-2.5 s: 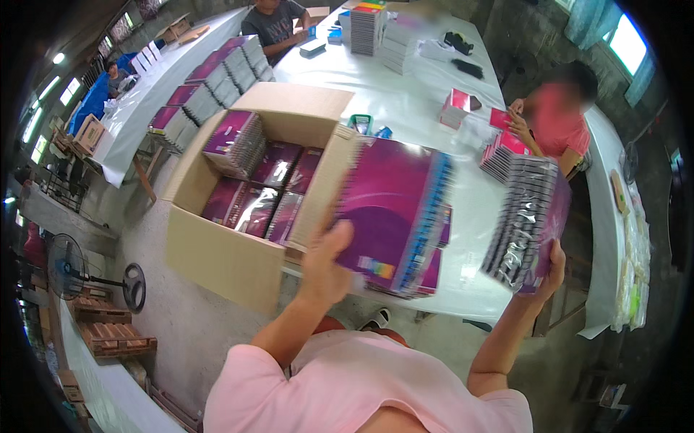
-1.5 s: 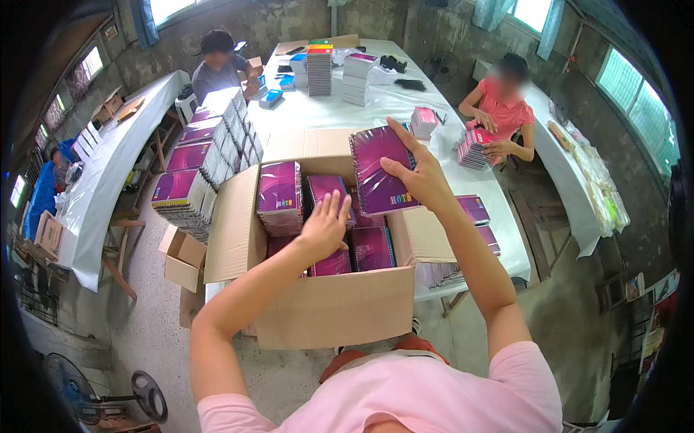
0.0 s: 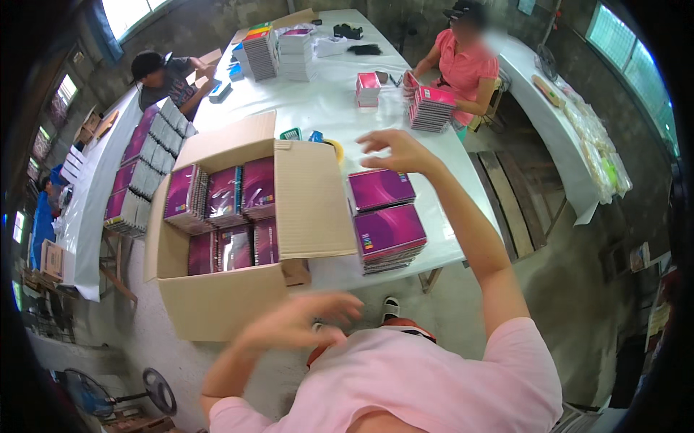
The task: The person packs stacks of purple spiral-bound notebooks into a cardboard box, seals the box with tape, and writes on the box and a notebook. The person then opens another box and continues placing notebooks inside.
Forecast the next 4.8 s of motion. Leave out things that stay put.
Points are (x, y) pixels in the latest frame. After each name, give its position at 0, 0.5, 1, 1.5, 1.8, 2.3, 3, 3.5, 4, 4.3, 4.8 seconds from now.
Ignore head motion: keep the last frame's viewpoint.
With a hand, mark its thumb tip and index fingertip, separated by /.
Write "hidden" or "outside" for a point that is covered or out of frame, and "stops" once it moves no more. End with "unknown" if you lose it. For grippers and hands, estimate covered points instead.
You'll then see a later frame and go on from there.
wrapped bundle of purple notebooks: (381, 188) (372, 195) (403, 185) (460, 194) (429, 173) (164, 246) (170, 255) stops
wrapped bundle of purple notebooks: (389, 233) (379, 240) (399, 234) (374, 214) (234, 278) (128, 377) (200, 214) (210, 246) stops
wrapped bundle of purple notebooks: hidden hidden (362, 207) (362, 207) (362, 207) (362, 207) (362, 207) (362, 207) (362, 207) (395, 199) (442, 209)
wrapped bundle of purple notebooks: hidden hidden hidden hidden (378, 253) (378, 253) (378, 253) (378, 253) (378, 253) (367, 239) (405, 227)
left hand: (335, 324)/(345, 285) (364, 246)/(356, 249) (405, 235)/(357, 246) (330, 232)/(335, 207) (216, 285)/(227, 241) (128, 390)/(121, 364) (159, 218)/(158, 196) (145, 377)/(138, 324) (379, 275)/(366, 282) (360, 244)/(341, 254) (409, 235)/(366, 219)
right hand: (350, 171)/(347, 147) (360, 188)/(362, 193) (413, 179)/(385, 176) (478, 190)/(456, 181) (459, 176)/(418, 164) (165, 235)/(171, 240) (177, 221)/(195, 206) (222, 217)/(243, 190) (357, 203)/(359, 194) (385, 199)/(385, 212) (451, 208)/(439, 204)

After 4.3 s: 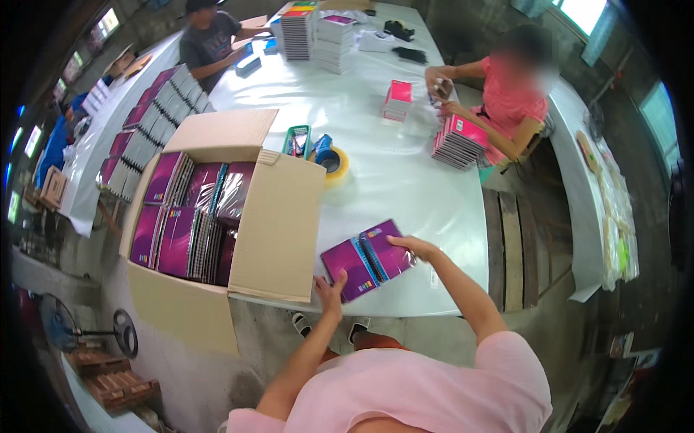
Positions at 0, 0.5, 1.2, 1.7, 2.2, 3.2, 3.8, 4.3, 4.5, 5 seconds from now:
wrapped bundle of purple notebooks: (385, 249) (432, 276) (153, 243) (196, 244) (213, 253) stops
wrapped bundle of purple notebooks: (349, 271) (386, 281) (77, 288) (84, 262) (124, 219) (235, 148) (260, 182) (267, 169) stops
left hand: (341, 273)/(322, 272) (387, 290)/(351, 255) (106, 315)/(73, 306) (70, 293)/(75, 263) (87, 238)/(101, 216) (183, 177)/(192, 145) (193, 223)/(199, 188) (198, 289)/(204, 263) (147, 290)/(142, 278) (158, 248)/(168, 239)
right hand: (381, 236)/(378, 246) (445, 270)/(435, 260) (182, 215)/(193, 216) (216, 230)/(240, 240) (171, 216)/(202, 178) (196, 141)/(219, 106) (207, 179)/(220, 161) (222, 182)/(228, 157) (363, 225)/(369, 216) (301, 204)/(319, 183)

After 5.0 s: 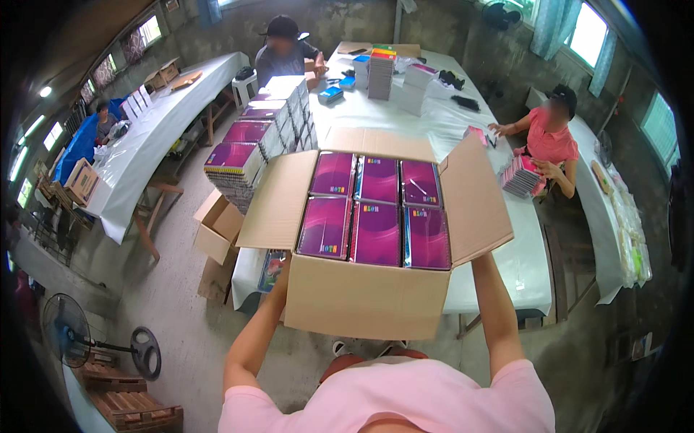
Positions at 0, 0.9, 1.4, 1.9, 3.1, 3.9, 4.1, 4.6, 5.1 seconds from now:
cardboard box: (371, 238) (442, 224) (474, 213) (469, 216) (462, 230) (448, 209) (451, 212) (473, 206) (482, 210)
left hand: (305, 245)/(310, 237) (373, 238)/(387, 236) (416, 214)/(407, 199) (484, 241)/(476, 213) (471, 217)/(454, 191) (452, 236)/(460, 198) (449, 232)/(458, 196) (421, 193)/(426, 182) (410, 197)/(401, 171)
right hand: (455, 211)/(463, 197) (476, 172)/(477, 162) (515, 149)/(499, 146) (459, 191)/(444, 177) (476, 186)/(479, 174) (531, 227)/(532, 220) (529, 240)/(533, 233) (507, 232)/(516, 210) (498, 231)/(508, 204)

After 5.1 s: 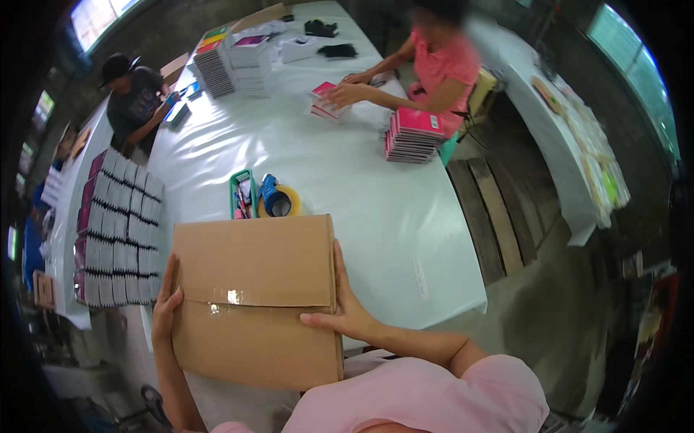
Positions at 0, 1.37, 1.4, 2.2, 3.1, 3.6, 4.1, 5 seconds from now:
cardboard box: (257, 301) (258, 311) (258, 311) (260, 306) (255, 341) (255, 341) (255, 341) (254, 321)
blue tape dispenser with tape roll: (276, 199) (347, 194) (346, 194) (281, 185) (225, 320) (213, 324) (222, 319) (359, 302)
left hand: (182, 295)/(173, 258) (180, 301)/(166, 281) (181, 302)/(166, 282) (191, 278)/(172, 259) (159, 297)/(192, 291) (156, 306)/(171, 302) (157, 272)/(160, 274) (228, 314)/(218, 279)
right hand: (306, 312)/(338, 244) (345, 206)/(334, 186) (346, 208)/(337, 184) (312, 170)/(289, 181) (254, 352)/(188, 339) (251, 362)/(184, 349) (197, 350)/(181, 317) (328, 357)/(298, 310)

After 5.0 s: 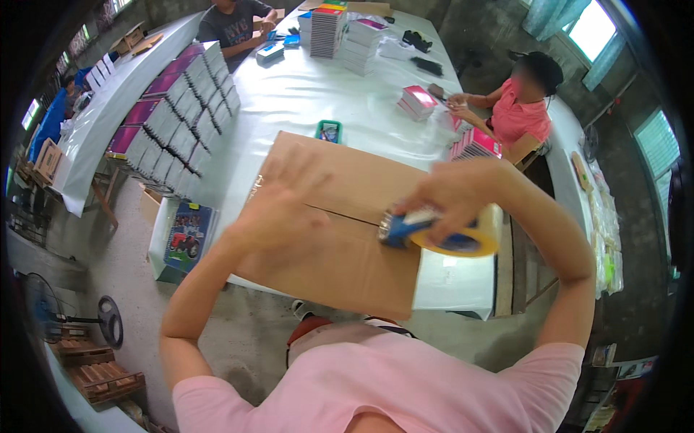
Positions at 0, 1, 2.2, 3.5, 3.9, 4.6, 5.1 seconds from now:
cardboard box: (336, 225) (372, 223) (347, 225) (321, 227) stops
blue tape dispenser with tape roll: (436, 233) (470, 245) stops
green plastic basket: (329, 132) (329, 132) (420, 199) (419, 184) stops
pink and grey stamp: (319, 153) (319, 153) (319, 153) (467, 193) (393, 192) (326, 150) (298, 159)
grey stamp cap: hidden hidden hidden (460, 209) (291, 187) (240, 172) (252, 151)
blue pen: hidden hidden hidden (499, 188) (380, 218) (298, 126) (270, 142)
left hand: (317, 209)/(324, 173) (390, 316)/(348, 287) (378, 320)/(364, 295) (418, 272)/(408, 240) (287, 196)/(293, 180) (232, 168)/(247, 161) (249, 136)/(266, 137)
right hand: (434, 246)/(404, 213) (451, 238)/(453, 221) (425, 215)/(425, 205) (471, 204)/(466, 177) (355, 178)/(358, 153) (294, 132)/(302, 131) (269, 125)/(277, 115)

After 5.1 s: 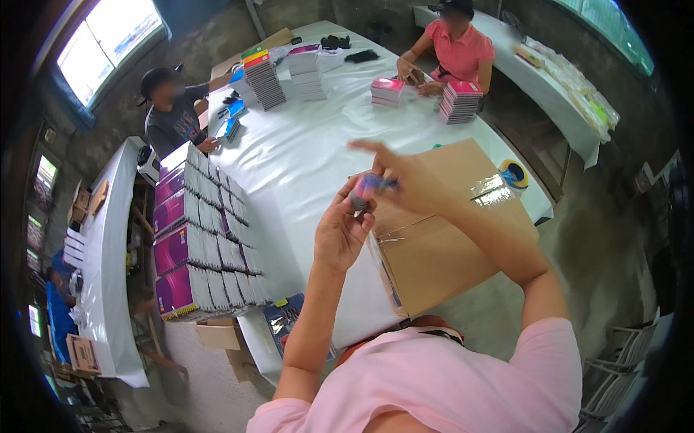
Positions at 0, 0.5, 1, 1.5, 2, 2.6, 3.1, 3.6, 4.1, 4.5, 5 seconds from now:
pink and grey stamp: (364, 193) (364, 247) (365, 249) (365, 250) (365, 249) (364, 250) (366, 250) (365, 251) (365, 251) (353, 191) hidden
grey stamp cap: (358, 202) (359, 234) (358, 234) (359, 234) (357, 234) (358, 235) (358, 235) (357, 235) (356, 235) (339, 189) hidden
blue pen: (380, 183) (398, 144) (391, 147) (407, 138) (392, 144) (406, 145) (406, 149) (407, 148) (406, 148) (360, 162) (482, 153)
left hand: (338, 193)/(354, 185) (379, 229)/(374, 202) (379, 228)/(374, 204) (379, 228)/(374, 204) (378, 228)/(373, 205) (376, 228)/(373, 205) (378, 227)/(371, 205) (376, 228)/(371, 205) (376, 227)/(371, 204) (356, 233)/(302, 151) (281, 292)/(245, 312)
right hand: (370, 169)/(365, 157) (363, 154)/(382, 159) (370, 163)/(382, 163) (370, 147)/(390, 153) (374, 157)/(387, 158) (382, 158)/(395, 160) (387, 162)/(400, 163) (387, 161)/(404, 162) (388, 160)/(404, 162) (366, 185)/(345, 182) (478, 162)/(477, 159)

